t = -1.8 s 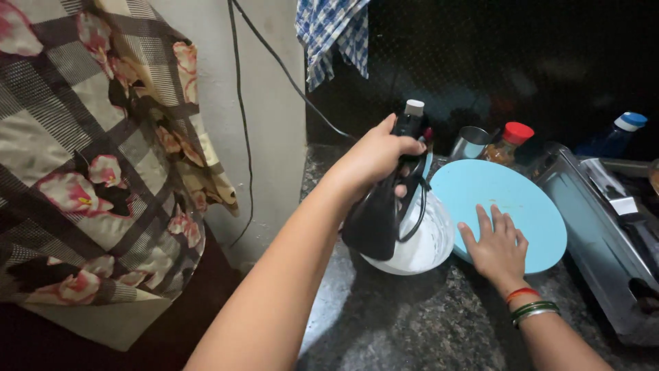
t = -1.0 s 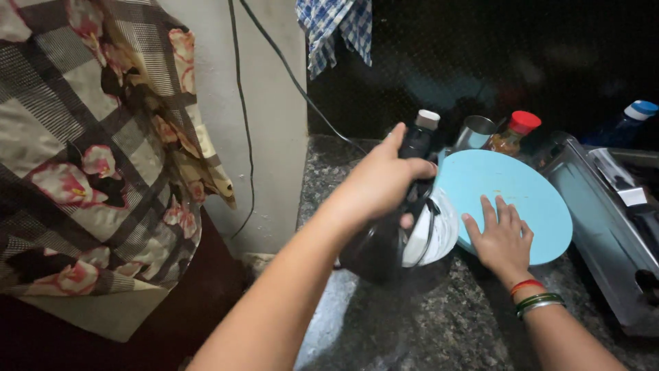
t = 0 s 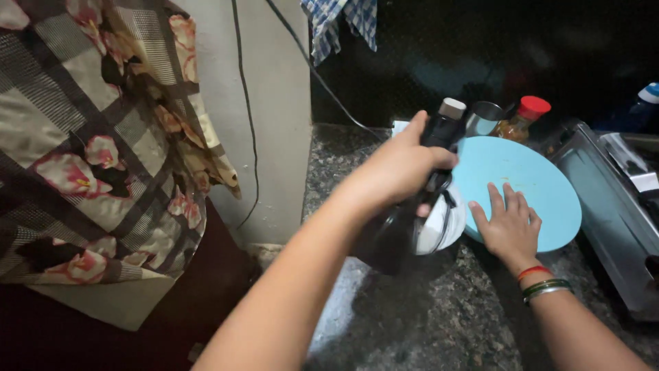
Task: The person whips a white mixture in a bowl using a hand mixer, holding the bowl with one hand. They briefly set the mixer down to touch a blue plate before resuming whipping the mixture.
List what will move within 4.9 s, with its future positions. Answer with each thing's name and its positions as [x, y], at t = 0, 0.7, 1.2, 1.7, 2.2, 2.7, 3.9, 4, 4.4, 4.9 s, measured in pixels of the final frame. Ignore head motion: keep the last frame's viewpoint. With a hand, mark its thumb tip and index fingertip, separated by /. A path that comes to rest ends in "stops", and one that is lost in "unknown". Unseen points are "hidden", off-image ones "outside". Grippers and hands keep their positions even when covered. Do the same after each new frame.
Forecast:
black electric hand mixer: [409, 196] [423, 194] [419, 183] [419, 200] [449, 192] [410, 172] [435, 210] [420, 200] [446, 184] [410, 183]
left hand: [453, 160]/[425, 112] [472, 156]/[446, 108] [459, 138]/[450, 125] [454, 157]/[443, 138] [492, 155]/[439, 108] [447, 121]/[434, 109] [482, 167]/[431, 115] [462, 157]/[445, 134] [492, 135]/[470, 114] [447, 133]/[430, 118]
right hand: [472, 207]/[493, 184] [467, 208]/[491, 187] [468, 202]/[490, 174] stops

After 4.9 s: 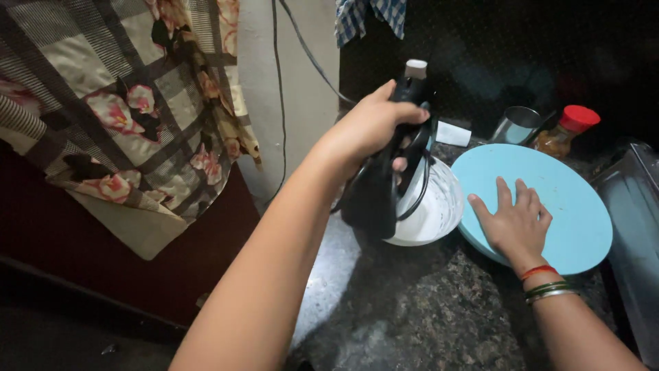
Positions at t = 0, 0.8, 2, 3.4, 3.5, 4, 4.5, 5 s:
black electric hand mixer: [386, 160] [384, 151] [470, 164] [484, 158] [484, 160] [475, 157] [470, 168] [504, 180]
left hand: [424, 115]/[416, 101] [423, 103]/[420, 96] outside/[478, 65] [369, 86]/[378, 105] [354, 100]/[372, 117] [362, 171]/[364, 166] stops
right hand: [473, 201]/[502, 180] [472, 198]/[502, 176] [477, 96]/[464, 117] [476, 68]/[483, 125] [463, 77]/[477, 125] [440, 105]/[465, 121] [439, 117]/[457, 126] [475, 127]/[491, 136]

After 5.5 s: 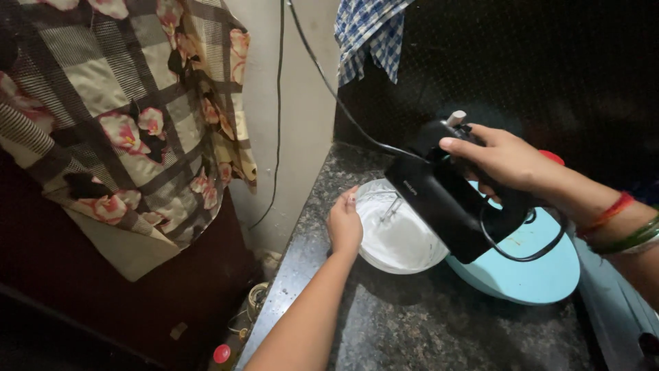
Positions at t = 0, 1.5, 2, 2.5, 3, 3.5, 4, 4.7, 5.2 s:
black electric hand mixer: [458, 193] [469, 203] [464, 199] [457, 195] [455, 193] [452, 187] stops
right hand: [442, 141]/[456, 158] [440, 157]/[443, 148] [442, 153]/[449, 145] [436, 147]/[447, 152] [433, 145]/[444, 151] [428, 139]/[440, 146] [431, 142]/[444, 152] [430, 141]/[442, 147] [428, 141]/[438, 147]

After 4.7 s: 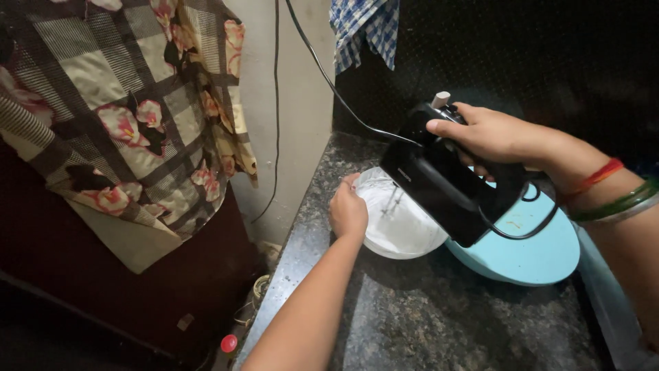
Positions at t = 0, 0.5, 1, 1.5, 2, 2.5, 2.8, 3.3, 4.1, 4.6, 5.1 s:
black electric hand mixer: [453, 173] [450, 172] [455, 173] [457, 171] [463, 173] [481, 182] [462, 181] [462, 181] [476, 173] [472, 174] [467, 180]
right hand: [428, 125]/[441, 132] [426, 125]/[437, 132] [436, 127]/[446, 133] [435, 122]/[446, 124] [439, 124]/[452, 129] [451, 138]/[470, 145] [446, 133]/[469, 162] [443, 140]/[477, 164] [453, 146]/[479, 159] [448, 147]/[477, 157] [444, 148]/[473, 161]

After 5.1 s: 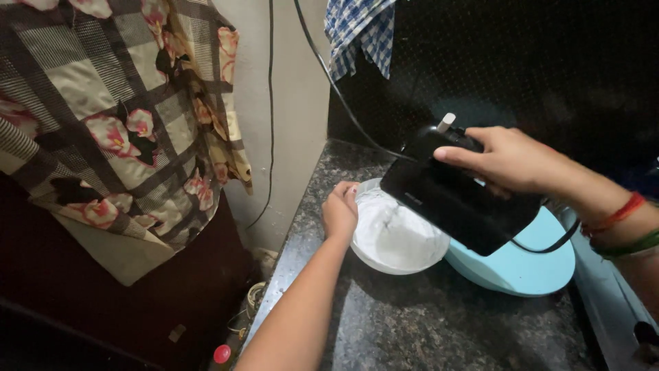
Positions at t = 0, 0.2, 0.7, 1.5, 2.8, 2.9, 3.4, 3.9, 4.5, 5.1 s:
black electric hand mixer: [460, 189] [470, 203] [470, 202] [464, 194] [478, 200] [472, 197] [481, 201] [483, 203] [474, 197] [464, 194]
right hand: [437, 157]/[466, 169] [438, 164]/[470, 184] [442, 160]/[478, 185] [442, 150]/[466, 177] [442, 155]/[476, 180] [440, 152]/[473, 176] [450, 156]/[481, 183] [453, 153]/[472, 181] [451, 148]/[472, 177] [443, 148]/[466, 179]

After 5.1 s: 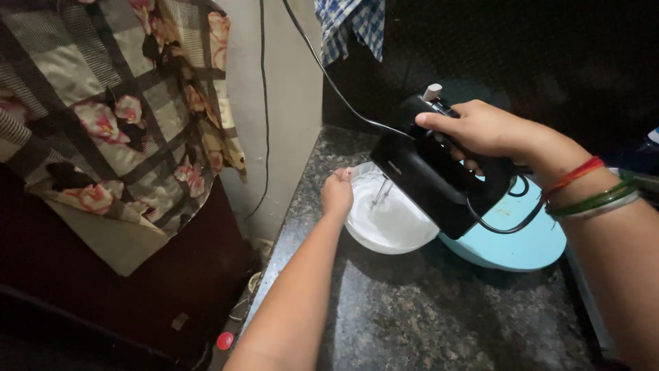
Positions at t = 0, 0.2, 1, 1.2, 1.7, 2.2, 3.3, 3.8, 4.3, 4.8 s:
black electric hand mixer: [443, 166] [448, 175] [451, 172] [449, 165] [424, 166] [462, 176] [456, 173] [455, 174] [436, 164] [439, 175]
right hand: [421, 122]/[445, 152] [418, 131]/[453, 161] [424, 127]/[459, 156] [425, 121]/[459, 150] [396, 123]/[435, 152] [441, 131]/[476, 162] [436, 129]/[457, 154] [437, 131]/[470, 160] [410, 120]/[447, 151] [413, 132]/[452, 163]

